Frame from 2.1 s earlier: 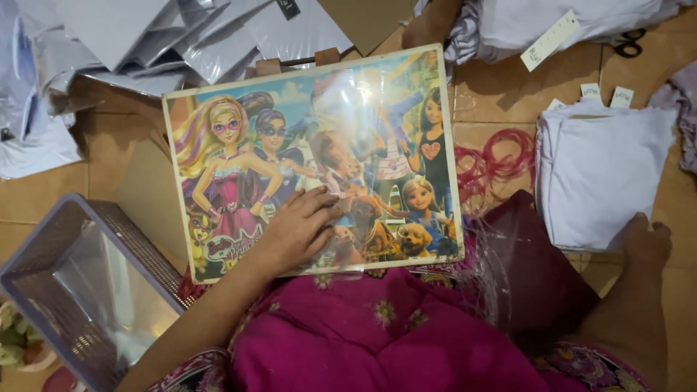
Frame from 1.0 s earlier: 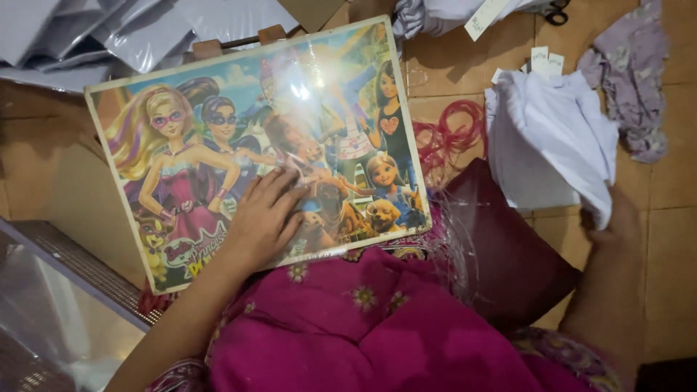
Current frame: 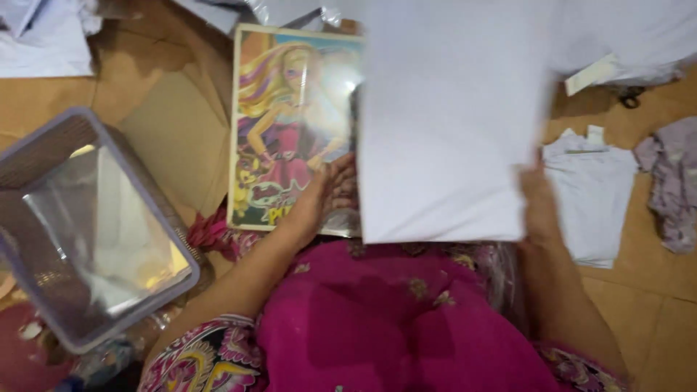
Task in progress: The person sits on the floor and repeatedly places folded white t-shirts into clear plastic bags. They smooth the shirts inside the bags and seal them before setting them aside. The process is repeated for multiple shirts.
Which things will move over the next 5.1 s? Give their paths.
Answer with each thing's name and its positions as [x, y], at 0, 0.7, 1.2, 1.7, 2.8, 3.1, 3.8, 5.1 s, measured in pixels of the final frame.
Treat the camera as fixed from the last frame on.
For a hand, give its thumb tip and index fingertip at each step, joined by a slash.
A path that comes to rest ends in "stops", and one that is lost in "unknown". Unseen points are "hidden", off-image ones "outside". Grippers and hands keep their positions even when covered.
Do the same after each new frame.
folded white t-shirt: [452, 120] [388, 160] [422, 158] [428, 164] [480, 158] [428, 173] [500, 162] [506, 205]
clear plastic bag: [330, 136] [330, 136] [330, 136] [330, 136] [330, 136] [330, 136] [341, 151] [365, 131]
left hand: [336, 161]/[356, 157] [344, 190]/[339, 165] [424, 196]/[419, 140] [404, 129]/[402, 87] [398, 146]/[413, 108] [403, 128]/[397, 115] [349, 187]/[355, 179] [400, 175]/[394, 172]
right hand: [526, 175]/[517, 158] [439, 168]/[445, 142] [448, 166]/[453, 151] [449, 176]/[451, 157] [509, 182]/[506, 154] [460, 187]/[458, 165] [520, 183]/[523, 160] [544, 219]/[539, 193]

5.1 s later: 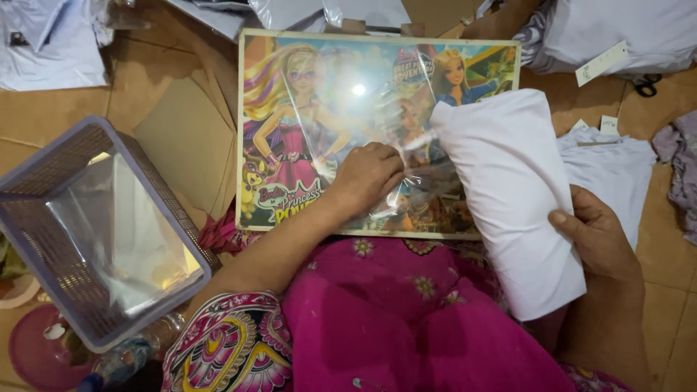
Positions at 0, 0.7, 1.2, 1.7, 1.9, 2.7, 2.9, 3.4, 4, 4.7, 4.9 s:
folded white t-shirt: [514, 201] [523, 194] [509, 206] [469, 217] [470, 209] [447, 177] [446, 168] [447, 146] [425, 162] [423, 168] [421, 169]
clear plastic bag: [365, 133] [369, 136] [359, 132] [343, 120] [344, 113] [428, 97] [441, 82] [421, 80] [409, 91] [411, 83] [410, 82]
left hand: [404, 174]/[398, 172] [408, 197]/[404, 183] [407, 176]/[407, 181] [400, 133]/[392, 134] [403, 141]/[394, 141] [385, 141]/[378, 128] [380, 157]/[385, 157] [377, 167]/[379, 170] [384, 181]/[387, 181] [377, 187]/[369, 167] [374, 185]/[370, 167]
right hand: [554, 215]/[548, 189] [560, 207]/[557, 182] [549, 224]/[543, 200] [492, 214]/[479, 195] [487, 202]/[478, 184] [469, 180]/[468, 164] [466, 173]/[464, 158] [467, 159]/[472, 160] [457, 174]/[455, 146] [498, 171]/[504, 161] [439, 191]/[437, 181]

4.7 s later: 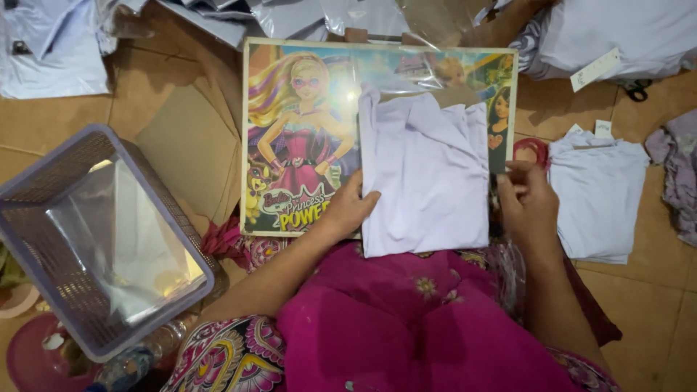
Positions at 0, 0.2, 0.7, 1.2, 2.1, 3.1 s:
folded white t-shirt: [425, 174] [423, 175] [418, 171] [419, 172] [406, 171] [405, 175]
clear plastic bag: [414, 93] [411, 92] [411, 80] [414, 82] [422, 85] [411, 131]
left hand: [380, 193]/[371, 174] [376, 192]/[372, 174] [375, 193]/[372, 175] [376, 195]/[374, 177] [356, 189]/[351, 165] [345, 206]/[348, 210]
right hand: [498, 177]/[503, 166] [441, 196]/[439, 188] [410, 135]/[429, 94] [409, 119]/[429, 82] [463, 182]/[463, 168] [463, 215]/[457, 213]

